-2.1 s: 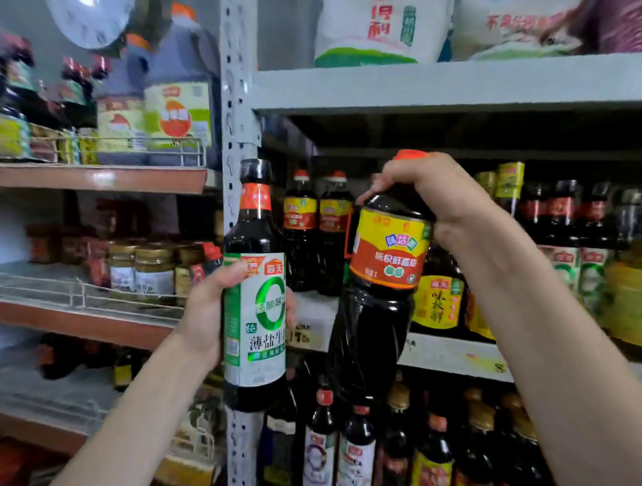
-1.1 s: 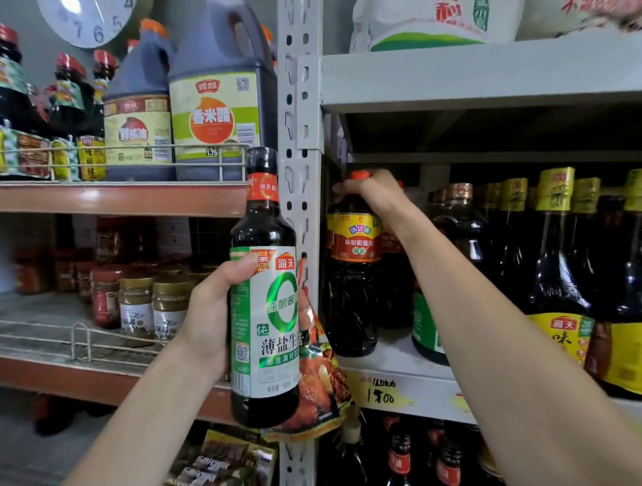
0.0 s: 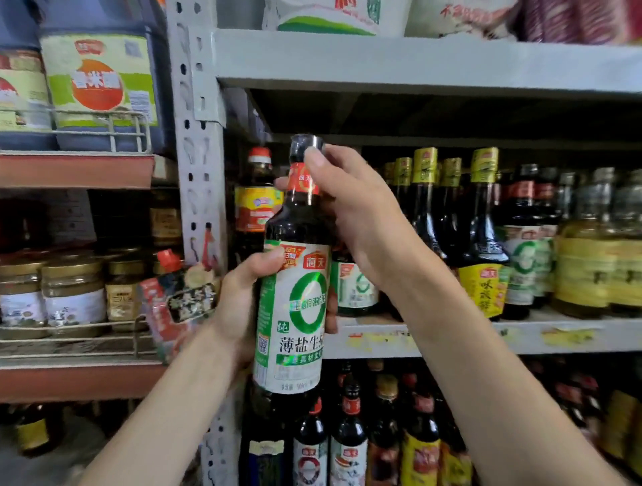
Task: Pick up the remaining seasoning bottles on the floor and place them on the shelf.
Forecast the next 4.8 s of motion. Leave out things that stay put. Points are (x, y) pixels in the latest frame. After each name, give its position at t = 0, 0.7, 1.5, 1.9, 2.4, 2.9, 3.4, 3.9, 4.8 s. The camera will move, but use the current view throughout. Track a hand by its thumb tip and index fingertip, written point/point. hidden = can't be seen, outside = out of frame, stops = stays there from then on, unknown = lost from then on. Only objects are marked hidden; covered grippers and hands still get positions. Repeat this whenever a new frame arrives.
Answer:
soy sauce bottle with green-white label: (294, 291) (622, 228) (543, 244) (578, 243) stops
left hand: (288, 261)/(337, 265) (541, 290)/(532, 288) (548, 298)/(543, 292) (579, 307)/(570, 310) outside outside outside outside outside
right hand: (303, 157)/(299, 160) (632, 152)/(641, 133) (553, 185)/(569, 161) (623, 203)/(637, 180) outside outside outside outside outside

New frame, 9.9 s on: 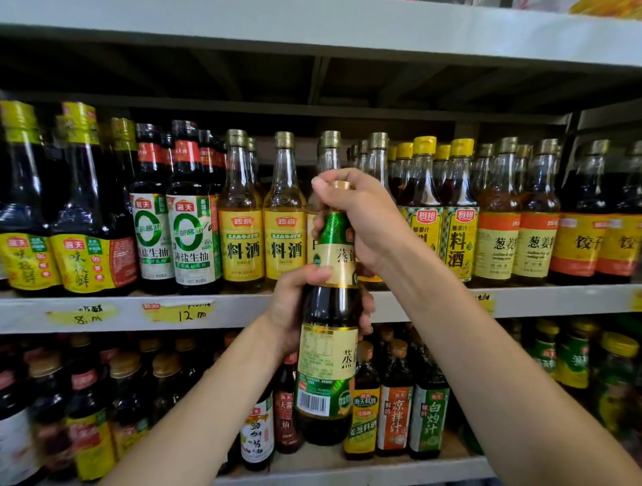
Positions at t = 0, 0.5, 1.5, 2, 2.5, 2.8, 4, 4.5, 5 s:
gold-capped soy sauce bottle with green-cream label: (330, 316) (326, 316) (380, 444) outside outside outside outside (599, 457) (567, 450)
gold-capped soy sauce bottle with green-cream label: hidden hidden hidden hidden hidden hidden (457, 366) (457, 366) (449, 384)
left hand: (348, 271)/(378, 279) (317, 288)/(370, 316) (376, 418)/(422, 463) (415, 464)/(437, 483) outside outside outside (483, 398)/(494, 403) (456, 328)/(448, 333)
right hand: (311, 188)/(317, 184) (303, 187)/(315, 188) (383, 351)/(388, 350) (402, 401)/(408, 392) outside/(329, 471) outside (524, 476)/(525, 465) (560, 393)/(571, 395) (534, 394)/(531, 390)

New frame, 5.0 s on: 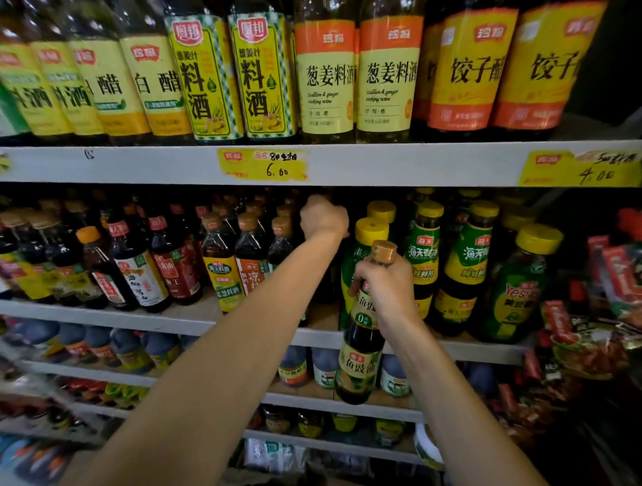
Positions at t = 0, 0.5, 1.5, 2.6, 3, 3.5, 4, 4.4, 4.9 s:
gold-capped soy sauce bottle with green-cream label: (366, 331) (389, 352) (385, 368) (380, 364) (375, 361) (375, 374) (388, 377) (391, 381) (366, 355)
gold-capped soy sauce bottle with green-cream label: (326, 266) (329, 254) (331, 259) (323, 258) (323, 257) (325, 261) (325, 258) (325, 258) (321, 251)
left hand: (335, 208)/(329, 213) (331, 215)/(332, 217) (335, 214)/(331, 205) (324, 218)/(330, 195) (327, 216)/(330, 192) (328, 226)/(340, 190) (325, 229)/(333, 213) (321, 228)/(334, 210) (302, 256)/(290, 228)
right hand: (355, 275)/(359, 271) (354, 280)/(362, 279) (354, 291)/(362, 289) (359, 296)/(364, 296) (353, 294)/(358, 295) (355, 302)/(363, 303) (357, 302)/(366, 304) (359, 305)/(370, 306) (343, 283)/(350, 283)

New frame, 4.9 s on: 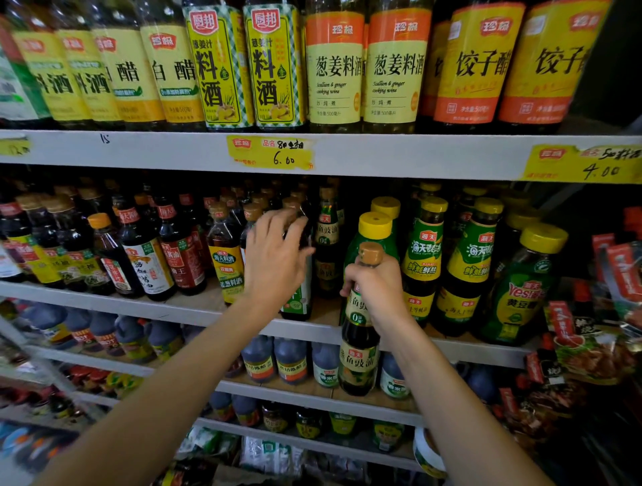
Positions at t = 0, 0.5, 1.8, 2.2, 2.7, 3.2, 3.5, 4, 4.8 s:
gold-capped soy sauce bottle with green-cream label: (361, 326) (336, 311) (318, 262) (320, 265) (321, 269) (319, 262) stops
left hand: (305, 248)/(294, 220) (301, 276)/(299, 233) (293, 274)/(298, 229) (296, 278)/(293, 236) (294, 281)/(294, 237) (265, 281)/(264, 276) (230, 333)/(230, 339) outside outside
right hand: (345, 275)/(352, 274) (321, 264)/(328, 263) (304, 220)/(309, 220) (310, 219)/(317, 209) (313, 216)/(321, 206) (307, 234)/(329, 198) (283, 283)/(286, 251) outside outside

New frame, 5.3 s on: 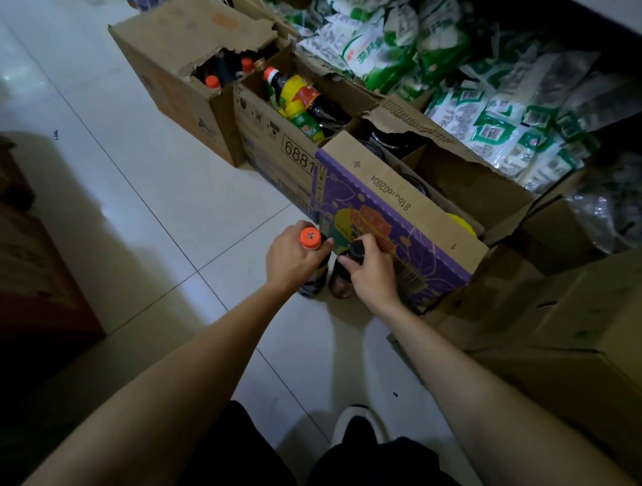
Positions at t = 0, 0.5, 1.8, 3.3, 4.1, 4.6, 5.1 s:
large soy sauce bottle with orange cap and yellow-red label: (312, 267) (223, 199) hidden hidden hidden hidden hidden
dark soy sauce bottle with red label: (345, 275) (355, 248) hidden hidden hidden hidden hidden
left hand: (334, 237)/(317, 235) (249, 140)/(238, 154) unknown
right hand: (338, 258)/(353, 248) (346, 133)/(378, 141) unknown

